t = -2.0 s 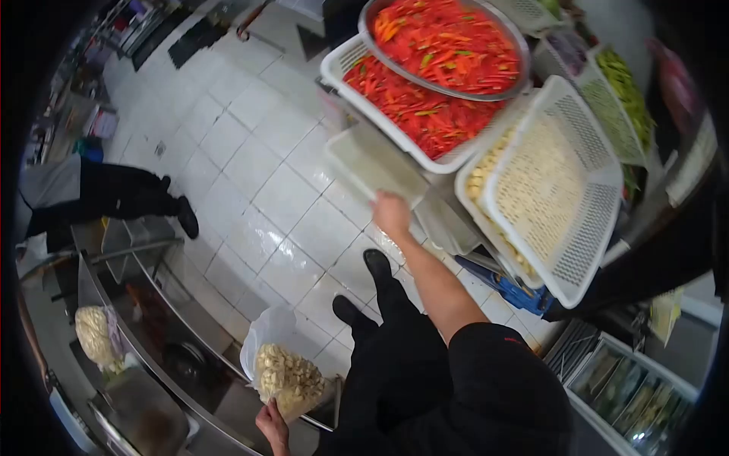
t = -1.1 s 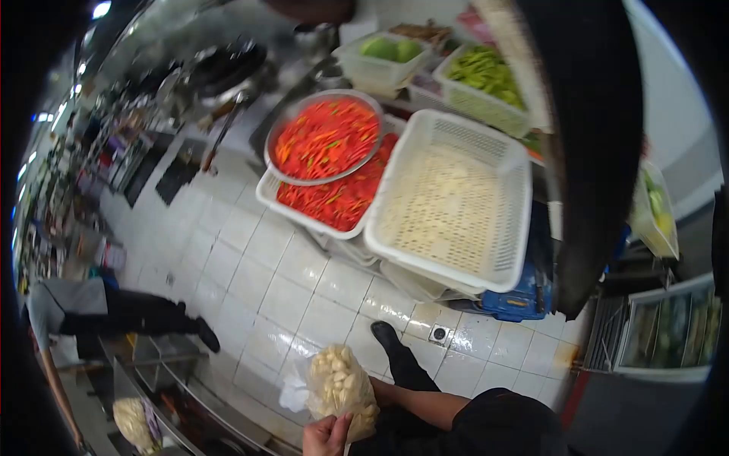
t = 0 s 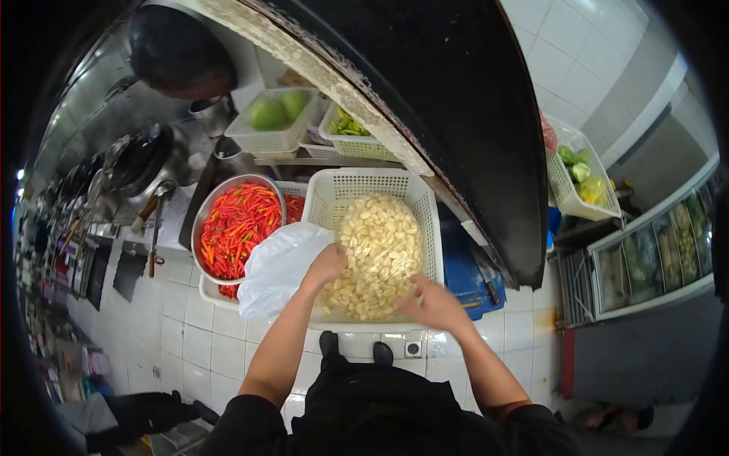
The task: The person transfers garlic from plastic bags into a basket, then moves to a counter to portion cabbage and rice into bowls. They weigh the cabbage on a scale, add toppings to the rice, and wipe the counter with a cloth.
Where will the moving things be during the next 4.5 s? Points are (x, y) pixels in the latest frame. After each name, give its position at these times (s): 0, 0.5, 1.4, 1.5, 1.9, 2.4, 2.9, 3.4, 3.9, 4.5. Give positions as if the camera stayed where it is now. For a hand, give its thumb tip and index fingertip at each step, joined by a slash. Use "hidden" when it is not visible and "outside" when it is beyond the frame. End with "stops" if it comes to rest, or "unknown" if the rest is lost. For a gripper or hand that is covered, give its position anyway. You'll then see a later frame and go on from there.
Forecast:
clear garlic bag with white plastic attached: (367, 258) (369, 256) (361, 253) (363, 255) (376, 254) (370, 258) (362, 245) (358, 259) (358, 263) (372, 242)
left hand: (344, 246)/(340, 252) (396, 200)/(391, 195) (371, 177)/(361, 182) (370, 187)/(358, 184) (373, 189)/(371, 191) (360, 184)/(350, 182) (344, 169)/(339, 179) (373, 227)/(373, 216) (354, 233)/(360, 228) (355, 230)/(366, 186)
right hand: (396, 298)/(412, 270) (356, 302)/(356, 290) (410, 269)/(414, 266) (405, 273)/(408, 268) (426, 261)/(426, 259) (421, 227)/(423, 229) (394, 207)/(410, 214) (393, 226)/(396, 214) (405, 245)/(402, 247) (441, 194)/(438, 196)

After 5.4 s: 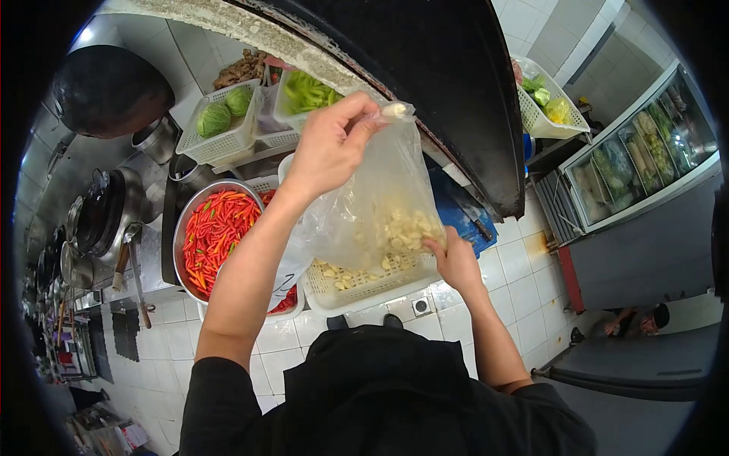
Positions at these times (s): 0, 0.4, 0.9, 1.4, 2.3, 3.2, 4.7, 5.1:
clear garlic bag with white plastic attached: (370, 203) (359, 202) (343, 201) (342, 196) (352, 198) (353, 213) (370, 189) (353, 192)
left hand: (375, 118)/(368, 126) (316, 74)/(320, 74) (275, 95)/(276, 90) (258, 105)/(245, 106) (257, 101)/(260, 107) (312, 147)/(297, 147) (343, 271)/(330, 266) (339, 185)/(335, 186)
right hand: (426, 243)/(443, 224) (437, 202)/(439, 187) (427, 176)/(429, 173) (440, 151)/(464, 159) (451, 181)/(441, 157) (454, 171)/(453, 169) (416, 166)/(421, 148) (383, 211)/(380, 195)

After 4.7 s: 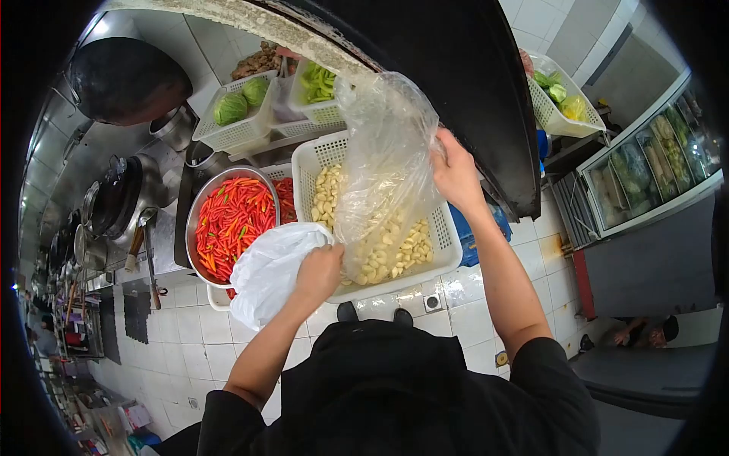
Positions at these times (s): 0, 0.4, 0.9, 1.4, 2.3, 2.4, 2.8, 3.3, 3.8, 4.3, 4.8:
clear garlic bag with white plastic attached: (378, 177) (360, 178) (380, 188) (391, 198) (393, 180) (393, 177) (297, 227) (264, 450) outside outside outside
left hand: (349, 258)/(337, 252) (346, 171)/(342, 171) (385, 215)/(373, 206) (384, 210)/(372, 196) (367, 191)/(351, 186) (371, 170)/(358, 166) (311, 243)/(285, 225) outside/(250, 453) outside outside outside
right hand: (423, 154)/(429, 136) (390, 199)/(388, 183) (409, 190)/(397, 178) (410, 180)/(401, 173) (415, 169)/(410, 156) (416, 174)/(409, 143) (328, 247)/(311, 214) (267, 441)/(252, 439) outside unknown

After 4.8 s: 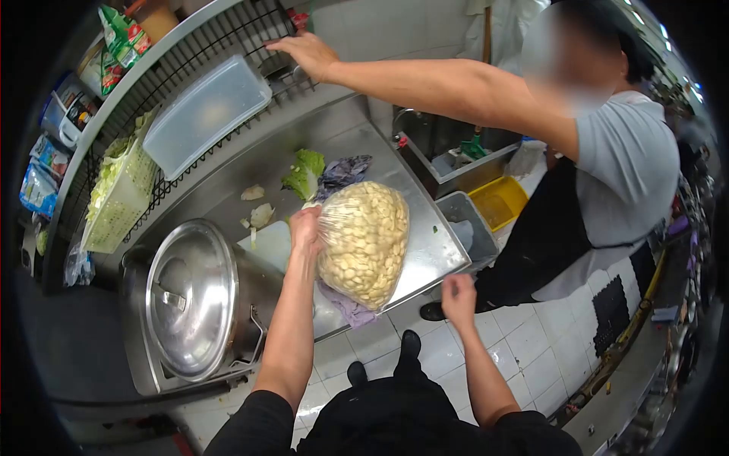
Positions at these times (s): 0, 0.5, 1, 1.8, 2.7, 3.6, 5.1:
clear bag of peeled garlic: (362, 243) (412, 365) outside outside outside outside outside
left hand: (320, 208)/(318, 208) (417, 348)/(396, 346) outside outside outside outside outside
right hand: (434, 261)/(432, 258) (428, 426)/(440, 419) outside outside outside outside outside

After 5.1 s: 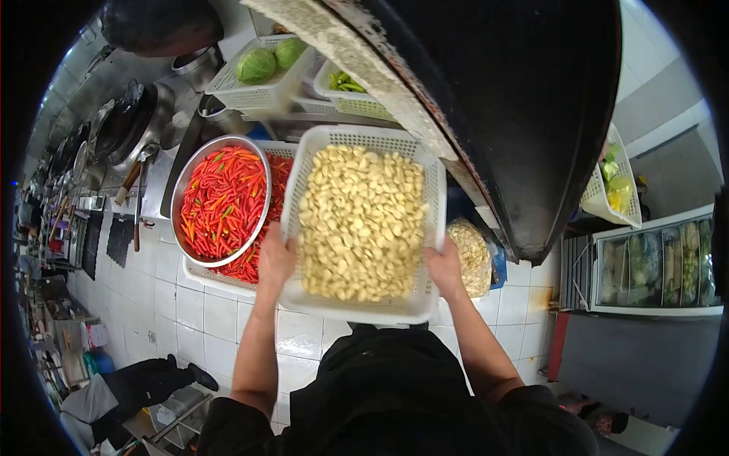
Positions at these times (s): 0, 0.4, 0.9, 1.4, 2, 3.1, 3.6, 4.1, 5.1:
clear bag of peeled garlic: (468, 259) (468, 259) (473, 258) (490, 259) (475, 255) stops
white perforated plastic basket: (362, 223) (370, 231) (373, 243) stops
left hand: (293, 240)/(283, 233) (297, 242)/(294, 232) (463, 309)/(465, 307) (476, 281)/(477, 274) (466, 265)/(451, 259) (449, 266)/(442, 262) (468, 279)/(467, 269) (466, 281)/(467, 271) (488, 295)/(481, 288)
right hand: (429, 250)/(431, 234) (437, 253)/(438, 234) (454, 263)/(460, 258) (497, 266)/(494, 259) (463, 275)/(467, 263) (489, 290)/(487, 282) (466, 284)/(482, 268) (475, 283)/(484, 272) (481, 268)/(482, 256)

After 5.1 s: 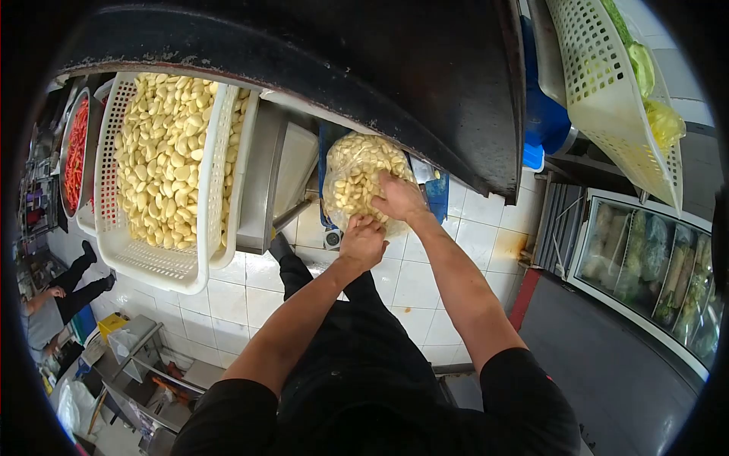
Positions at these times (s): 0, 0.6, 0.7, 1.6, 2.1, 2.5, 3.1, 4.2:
clear bag of peeled garlic: (364, 180) (368, 184) (370, 185) (368, 190) (365, 190) (365, 187) (364, 189) (350, 214)
handful of peeled garlic cloves: hidden hidden hidden hidden hidden hidden (379, 217) (79, 247)
left hand: (387, 243)/(379, 231) (408, 226)/(401, 220) (404, 227)/(394, 227) (365, 260)/(361, 260) (375, 264)/(372, 250) (366, 254)/(360, 238) (367, 256)/(357, 245) (91, 272)/(79, 219)
right hand: (377, 200)/(385, 182) (411, 213)/(407, 213) (408, 210)/(404, 211) (396, 183)/(408, 197) (384, 207)/(391, 197) (372, 216)/(386, 198) (388, 229)/(403, 213) (131, 319)/(67, 232)

